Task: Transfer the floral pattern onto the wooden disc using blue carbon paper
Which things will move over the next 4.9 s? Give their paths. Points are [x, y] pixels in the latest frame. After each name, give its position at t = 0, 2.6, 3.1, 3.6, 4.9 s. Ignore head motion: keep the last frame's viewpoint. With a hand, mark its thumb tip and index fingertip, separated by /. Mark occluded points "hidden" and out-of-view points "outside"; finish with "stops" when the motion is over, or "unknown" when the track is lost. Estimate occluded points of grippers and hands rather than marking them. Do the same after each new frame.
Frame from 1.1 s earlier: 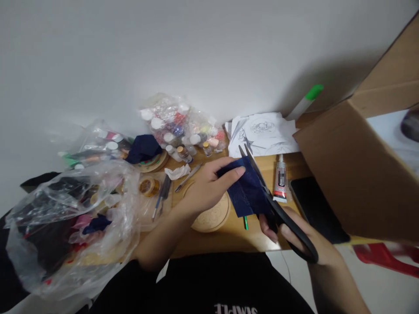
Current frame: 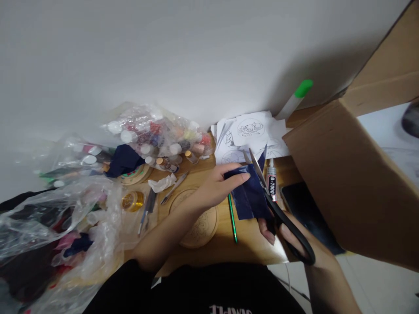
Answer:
black-handled scissors: [272, 204] hidden hidden [291, 231] [253, 200]
blue carbon paper square: [250, 192] [232, 211] [232, 213] [232, 197] [164, 223]
blue carbon paper square: [245, 194] hidden hidden hidden [163, 236]
left hand: [252, 175]/[251, 182] [236, 219]/[237, 221] [233, 222]/[233, 225] [224, 192]/[226, 194] [127, 216]/[150, 215]

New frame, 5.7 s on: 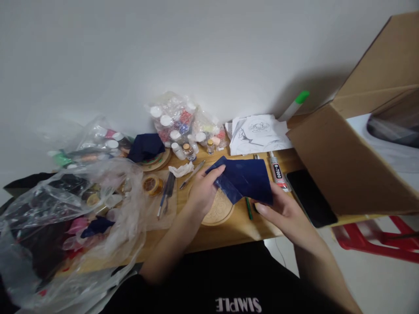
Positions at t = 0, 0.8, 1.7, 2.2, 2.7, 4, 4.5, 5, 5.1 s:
blue carbon paper square: [253, 180] [264, 168] [265, 169] [265, 170] [265, 170] [265, 170] [265, 173] [223, 166] [217, 166]
blue carbon paper square: [226, 181] [228, 176] [144, 144] [147, 146] stops
left hand: [226, 166]/[225, 162] [217, 171]/[222, 166] [170, 215]/[177, 204] [145, 222]/[169, 206] [159, 207]/[180, 201] [201, 192]/[203, 188] [267, 195]/[266, 184] [208, 186]/[219, 179] [200, 188]/[211, 180]
right hand: [259, 203]/[251, 182] [277, 179]/[271, 174] [140, 132]/[143, 132] [136, 219]/[132, 200] [165, 250]/[156, 234] [261, 201]/[274, 200] [259, 210]/[273, 208] [262, 209]/[274, 210] [262, 208]/[272, 206]

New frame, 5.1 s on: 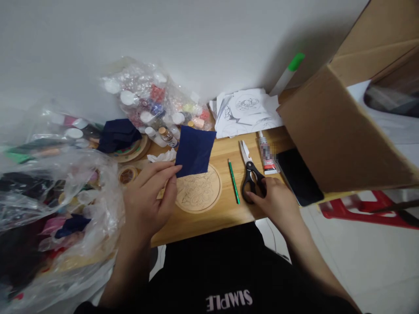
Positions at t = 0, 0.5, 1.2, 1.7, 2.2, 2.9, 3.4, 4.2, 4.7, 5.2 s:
black-handled scissors: [251, 173] [275, 179] [256, 180] [262, 179] [261, 182] [244, 181] [252, 175] [255, 171] stops
blue carbon paper square: [194, 151] [176, 156] [179, 154] [180, 155] [182, 155] [182, 155] [181, 156] [177, 159] [172, 162] [166, 167]
left hand: [173, 177]/[185, 168] [160, 181]/[169, 171] [162, 180]/[170, 170] [164, 178]/[173, 171] [166, 178]/[176, 170] [166, 178]/[175, 170] [165, 179]/[175, 171] [160, 182]/[169, 174] [155, 185]/[163, 177] [147, 190]/[156, 182]
right hand: [250, 192]/[260, 189] [296, 204]/[271, 200] [265, 199]/[255, 202] [296, 202]/[242, 197] [299, 201]/[251, 211] [238, 198]/[255, 205] [255, 188]/[263, 196] [256, 185]/[263, 182] [271, 165]/[274, 160] [256, 154]/[264, 151]

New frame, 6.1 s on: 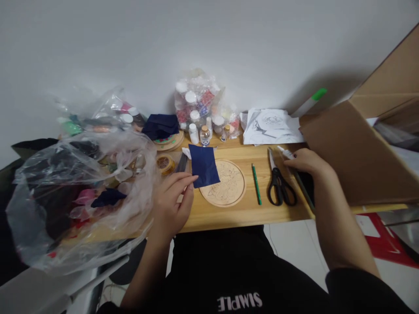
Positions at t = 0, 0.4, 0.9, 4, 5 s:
black-handled scissors: [277, 178] [277, 178] [273, 174] [257, 150] [257, 150]
blue carbon paper square: [204, 166] [200, 175] [200, 188] hidden [245, 168]
B-7000 glue tube: [289, 155] [289, 167] [282, 180] hidden [278, 156]
left hand: [189, 184]/[198, 178] [185, 197]/[194, 190] [184, 209]/[195, 202] [188, 193]/[187, 184] [244, 164]/[233, 162]
right hand: [284, 163]/[290, 166] [280, 174]/[290, 176] [277, 188]/[286, 188] unknown

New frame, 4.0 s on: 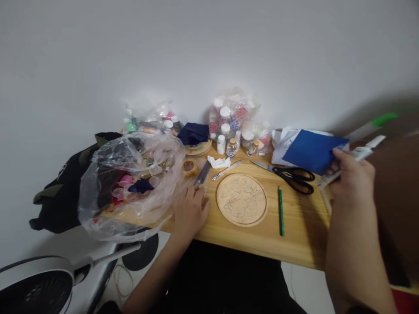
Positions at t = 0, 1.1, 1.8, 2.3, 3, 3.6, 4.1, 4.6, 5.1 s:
blue carbon paper square: hidden [270, 189] [272, 191] [273, 188] [253, 185] [273, 181] [285, 175] [286, 159] [287, 170]
B-7000 glue tube: hidden [340, 183] [324, 207] stops
small clear plastic bag: hidden outside hidden hidden [255, 195] [269, 198] [273, 202] [274, 196] [284, 205]
left hand: [205, 200]/[206, 191] [270, 184]/[257, 180] [263, 185]/[260, 183] [264, 188]/[268, 185] [248, 184]/[249, 192] [266, 189]/[267, 193] [291, 205]/[279, 192] [268, 185]/[280, 173] [268, 181]/[281, 184]

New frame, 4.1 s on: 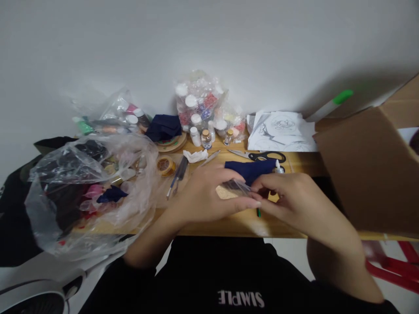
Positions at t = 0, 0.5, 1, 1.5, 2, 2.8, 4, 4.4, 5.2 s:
blue carbon paper square: [251, 169] [252, 152] [254, 162] [285, 160] [248, 151] [260, 156] [289, 115] [274, 139] [265, 106]
small clear plastic bag: [244, 194] [244, 188] [253, 196] [224, 187] [232, 170] [250, 167] [248, 186] [250, 170] [247, 184]
left hand: [255, 199]/[246, 186] [236, 180]/[247, 166] [236, 176]/[248, 178] [209, 160]/[222, 155] [218, 147]/[228, 134] [233, 167]/[229, 167] [236, 178]/[245, 180] [235, 173]/[249, 174] [235, 162]/[241, 163]
right hand: [252, 193]/[253, 198] [251, 188]/[256, 196] [269, 165]/[268, 162] [297, 159]/[301, 132] [241, 158]/[246, 160] [261, 148]/[264, 159] unknown

